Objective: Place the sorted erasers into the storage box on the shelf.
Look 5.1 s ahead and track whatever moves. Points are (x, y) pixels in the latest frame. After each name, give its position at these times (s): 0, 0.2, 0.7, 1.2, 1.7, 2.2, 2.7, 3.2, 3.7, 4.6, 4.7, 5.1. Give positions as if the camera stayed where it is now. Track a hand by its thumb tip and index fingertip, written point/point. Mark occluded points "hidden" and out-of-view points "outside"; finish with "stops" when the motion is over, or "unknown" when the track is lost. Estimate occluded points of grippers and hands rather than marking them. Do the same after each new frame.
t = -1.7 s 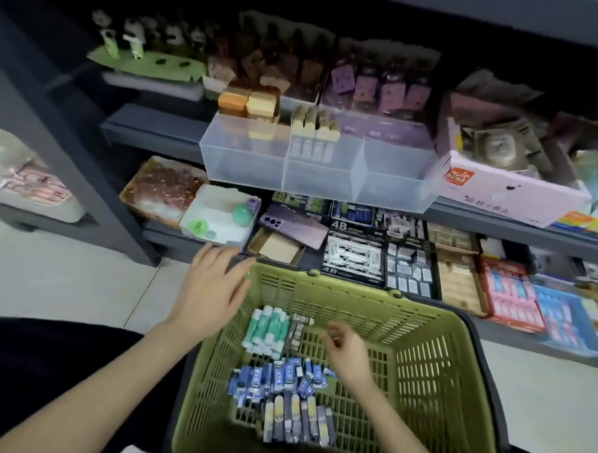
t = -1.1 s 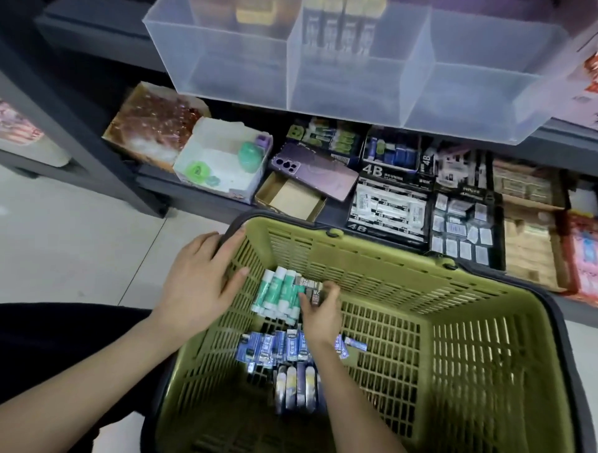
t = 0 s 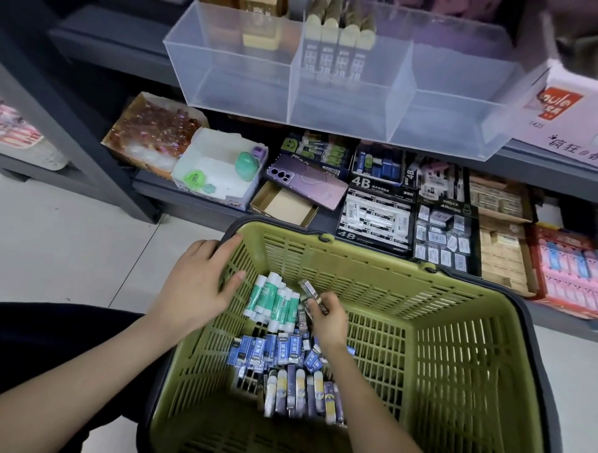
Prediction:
brown-sleeved 2B eraser: (311, 293) (315, 291) (330, 159) (406, 21) outside (370, 34) (371, 27) hidden hidden hidden hidden hidden
brown-sleeved 2B eraser: hidden hidden (329, 234) (315, 96) (300, 4) (292, 19) (299, 8) outside (409, 21) hidden hidden hidden
brown-sleeved 2B eraser: hidden hidden hidden (284, 96) outside outside outside outside (289, 4) outside outside (411, 9)
brown-sleeved 2B eraser: hidden hidden hidden hidden hidden hidden hidden hidden (305, 24) outside outside (316, 10)
left hand: (244, 271)/(237, 236) (240, 271)/(233, 245) (325, 187)/(331, 169) (297, 39)/(314, 27) outside outside outside outside outside (370, 3)/outside outside outside
right hand: (309, 300)/(314, 301) (315, 303)/(317, 308) (326, 194)/(326, 195) (427, 26)/(427, 21) outside (389, 16)/(361, 22) (394, 0)/(371, 2) outside/(320, 11) outside/(433, 15) outside outside outside

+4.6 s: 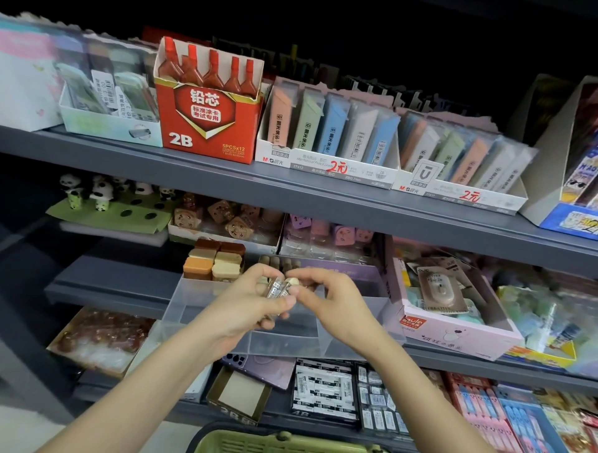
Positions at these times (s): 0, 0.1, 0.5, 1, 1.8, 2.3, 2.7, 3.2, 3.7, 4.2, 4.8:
brown-sleeved 2B eraser: (281, 288) (285, 289) (322, 272) (308, 281) hidden hidden hidden hidden hidden hidden hidden
brown-sleeved 2B eraser: (273, 290) (274, 292) (266, 292) (278, 287) (308, 307) (343, 272) (315, 272) (306, 279) hidden hidden hidden
left hand: (298, 299)/(289, 280) (301, 298)/(293, 282) (269, 286)/(279, 269) (267, 288)/(271, 280) (304, 303)/(295, 290) (290, 289)/(295, 276) (290, 304)/(287, 281) (295, 298)/(294, 271) (277, 308)/(277, 288) outside/(191, 448) outside/(191, 442)
right hand: (288, 285)/(282, 274) (293, 290)/(290, 282) (338, 264)/(328, 266) (318, 274)/(302, 275) (302, 319)/(307, 310) (345, 269)/(346, 270) (319, 265)/(313, 265) (314, 269)/(301, 266) (330, 276)/(322, 267) outside outside

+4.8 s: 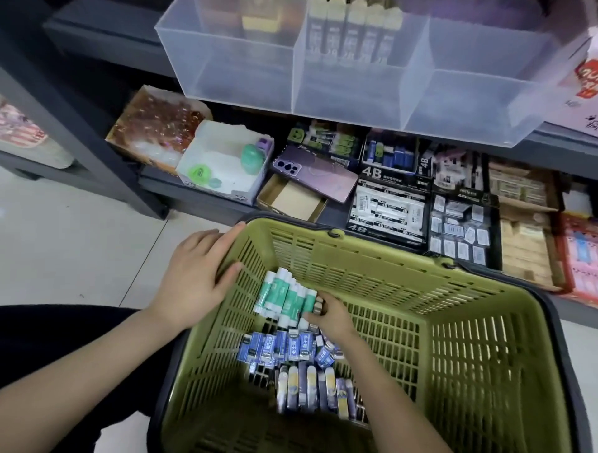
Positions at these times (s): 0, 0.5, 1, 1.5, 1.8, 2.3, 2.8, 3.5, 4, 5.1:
brown-sleeved 2B eraser: (319, 305) (321, 313) (352, 271) (491, 23) outside outside outside hidden hidden hidden
brown-sleeved 2B eraser: hidden (320, 315) (335, 268) (367, 7) outside outside outside outside outside hidden
left hand: (241, 261)/(238, 226) (238, 260)/(238, 225) (311, 246)/(323, 261) (338, 10)/(364, 13) outside outside outside outside (395, 4)/outside outside
right hand: (302, 314)/(317, 291) (308, 323)/(318, 304) (329, 291)/(345, 248) (483, 26)/(505, 3) outside outside outside outside outside outside

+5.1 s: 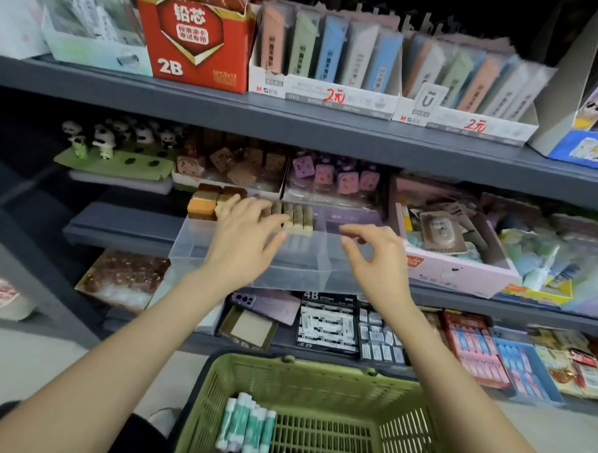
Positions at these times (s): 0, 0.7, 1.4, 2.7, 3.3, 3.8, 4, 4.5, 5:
green and white glue stick: hidden (267, 434) (271, 426) (375, 328) (370, 230) (335, 214) (330, 211) (326, 217) (326, 217)
green and white glue stick: hidden hidden hidden (308, 324) (290, 261) (291, 246) (289, 238) (297, 231) (366, 222)
green and white glue stick: hidden hidden hidden (290, 325) (272, 261) (273, 254) (264, 263) (265, 259) (282, 259)
left hand: (283, 229)/(284, 217) (211, 408)/(203, 377) (215, 405)/(208, 372) (302, 285)/(309, 290) (289, 225)/(291, 230) (280, 212)/(278, 224) (275, 209)/(276, 223) (279, 209)/(278, 220) (287, 227)/(292, 224)
right hand: (344, 235)/(340, 229) (260, 439)/(274, 431) (250, 433)/(269, 423) (348, 322)/(349, 321) (366, 229)/(374, 221) (342, 215)/(333, 212) (334, 207)/(325, 210) (341, 215)/(334, 218) (375, 214)/(377, 224)

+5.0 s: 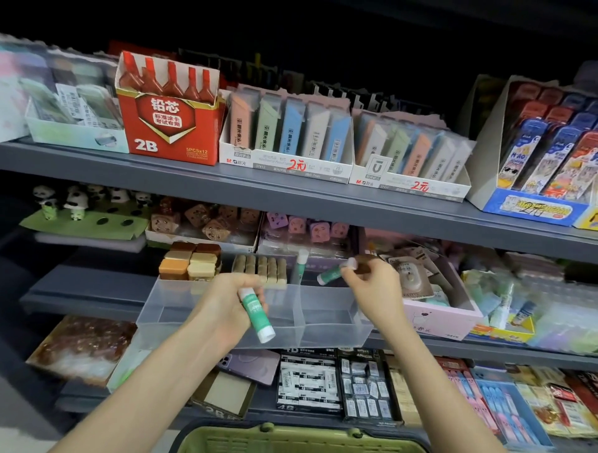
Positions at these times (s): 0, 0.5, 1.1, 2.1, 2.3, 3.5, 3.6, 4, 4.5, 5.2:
green and white glue stick: (336, 272) (309, 268) stops
green and white glue stick: (256, 315) (263, 292) (311, 288) (319, 269) stops
left hand: (259, 283)/(265, 279) (273, 277)/(261, 265) (306, 299)/(297, 274) (288, 303)/(280, 273) (287, 304)/(281, 274) outside/(177, 441) outside/(178, 441) outside/(179, 438) outside/(180, 436) (252, 452)/(259, 445)
right hand: (345, 264)/(347, 273) (320, 261)/(318, 256) (316, 278)/(316, 279) (330, 259)/(327, 257) (333, 265)/(329, 253) outside outside outside outside outside/(256, 446)

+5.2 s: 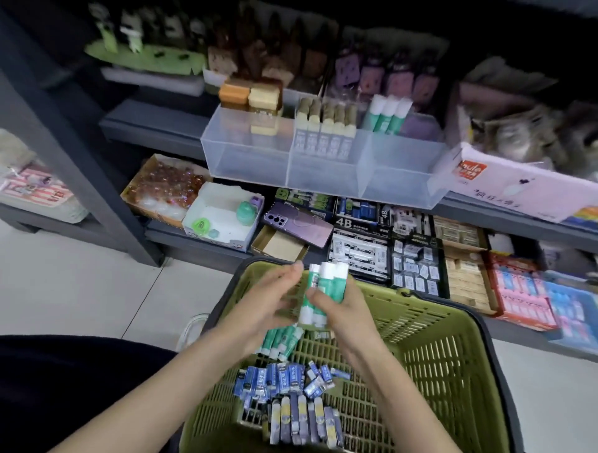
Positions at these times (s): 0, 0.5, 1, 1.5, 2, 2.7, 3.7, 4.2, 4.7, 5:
green and white glue stick: (338, 284) (421, 197) outside (434, 79) (431, 76) (431, 76) (431, 76) (431, 76) hidden hidden
green and white glue stick: (323, 293) (352, 236) (355, 119) (371, 97) (377, 93) (469, 97) (451, 65) (451, 65) hidden hidden
green and white glue stick: (309, 294) (328, 225) (319, 115) (343, 102) (350, 98) (361, 112) (384, 112) (400, 127) (414, 103) (381, 122)
green and white glue stick: hidden hidden (325, 151) (330, 134) (334, 132) (340, 135) (343, 138) (342, 134) (333, 119) (330, 106)
left hand: (309, 271)/(313, 273) (364, 196)/(370, 195) (362, 129)/(357, 129) (376, 113)/(374, 121) (382, 110)/(374, 115) (384, 111)/(381, 120) (388, 123)/(385, 117) (392, 119)/(389, 121) (339, 85)/(357, 91) (350, 85)/(357, 74)
right hand: (302, 294)/(310, 276) (357, 208)/(342, 203) (456, 105)/(458, 124) (422, 112)/(421, 108) (433, 107)/(433, 92) (483, 88)/(478, 93) (419, 81)/(414, 86) (409, 139)/(409, 124) (417, 100)/(425, 85) (386, 112)/(381, 110)

